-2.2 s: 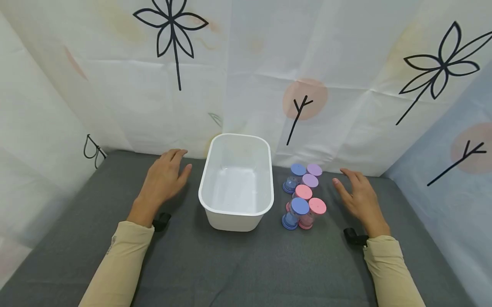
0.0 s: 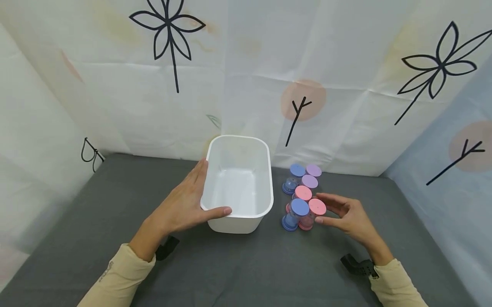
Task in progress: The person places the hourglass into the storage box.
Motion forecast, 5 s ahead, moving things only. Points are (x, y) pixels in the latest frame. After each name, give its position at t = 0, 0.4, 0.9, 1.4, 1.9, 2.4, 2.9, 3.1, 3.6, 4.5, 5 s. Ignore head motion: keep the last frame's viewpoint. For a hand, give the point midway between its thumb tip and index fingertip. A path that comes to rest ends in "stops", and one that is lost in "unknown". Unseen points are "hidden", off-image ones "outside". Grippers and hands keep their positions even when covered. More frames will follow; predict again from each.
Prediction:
pink hourglass: (311, 215) (311, 215) (311, 215) (312, 215) (312, 215) (323, 208) (335, 189) (330, 172) (268, 138) (227, 136) (226, 150)
right hand: (318, 208) (316, 209) (316, 209) (314, 209) (312, 210) (324, 204) (338, 182) (331, 163) (266, 126) (221, 123) (219, 138)

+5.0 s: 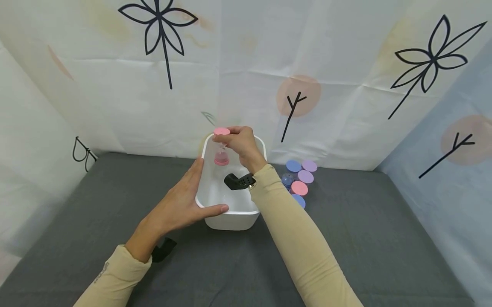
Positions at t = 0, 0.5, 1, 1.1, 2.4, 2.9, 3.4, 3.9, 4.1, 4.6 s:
pink hourglass: (221, 147) (223, 157) (221, 161) stops
right hand: (214, 135) (214, 149) (215, 157) (216, 156) (218, 148) (219, 139) (227, 128) (261, 139) (274, 149) (294, 173)

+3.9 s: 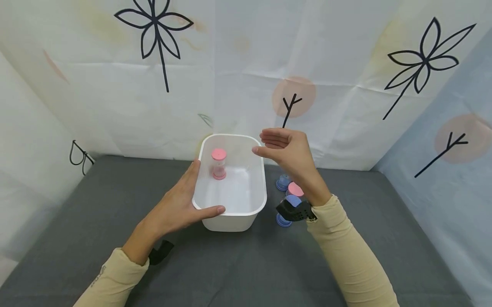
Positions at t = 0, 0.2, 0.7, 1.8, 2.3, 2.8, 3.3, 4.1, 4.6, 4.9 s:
blue hourglass: (288, 212) (288, 212) (288, 212) (288, 212) (289, 209) (290, 209) (292, 210) (298, 209) (306, 204) (311, 199)
right hand: (257, 141) (270, 151) (290, 174) (300, 198) (297, 203) (291, 203) (291, 204) (297, 203) (306, 200) (311, 192)

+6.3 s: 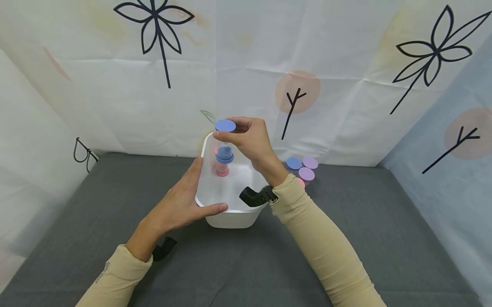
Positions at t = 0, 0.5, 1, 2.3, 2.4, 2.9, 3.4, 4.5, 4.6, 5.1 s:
blue hourglass: (224, 142) (219, 145) (219, 157) (219, 178) (219, 178) (220, 176) stops
right hand: (216, 129) (210, 132) (208, 147) (215, 173) (215, 173) (217, 171) (218, 168) (231, 153) (235, 151) (272, 154)

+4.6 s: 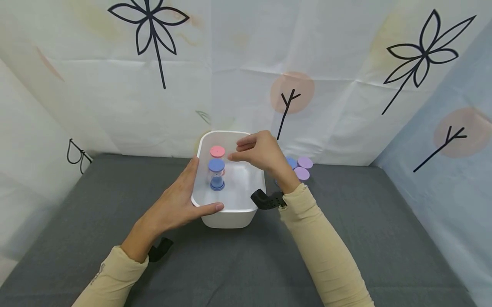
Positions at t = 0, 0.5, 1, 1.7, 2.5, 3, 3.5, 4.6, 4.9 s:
purple hourglass: (304, 166) (304, 166) (304, 166) (304, 166) (304, 166) (303, 166) (306, 166) (309, 167) (316, 168)
right hand: (231, 151) (267, 154) (303, 159) (311, 167) (313, 164) (306, 164) (309, 163) (308, 161) (317, 159)

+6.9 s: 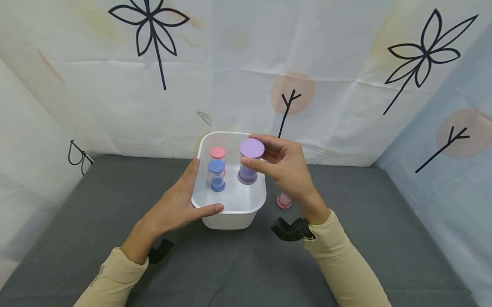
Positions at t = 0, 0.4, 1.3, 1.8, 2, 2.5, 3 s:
purple hourglass: (249, 161) (228, 173) (220, 188) stops
right hand: (245, 151) (219, 164) (211, 183) (211, 188) (211, 190) stops

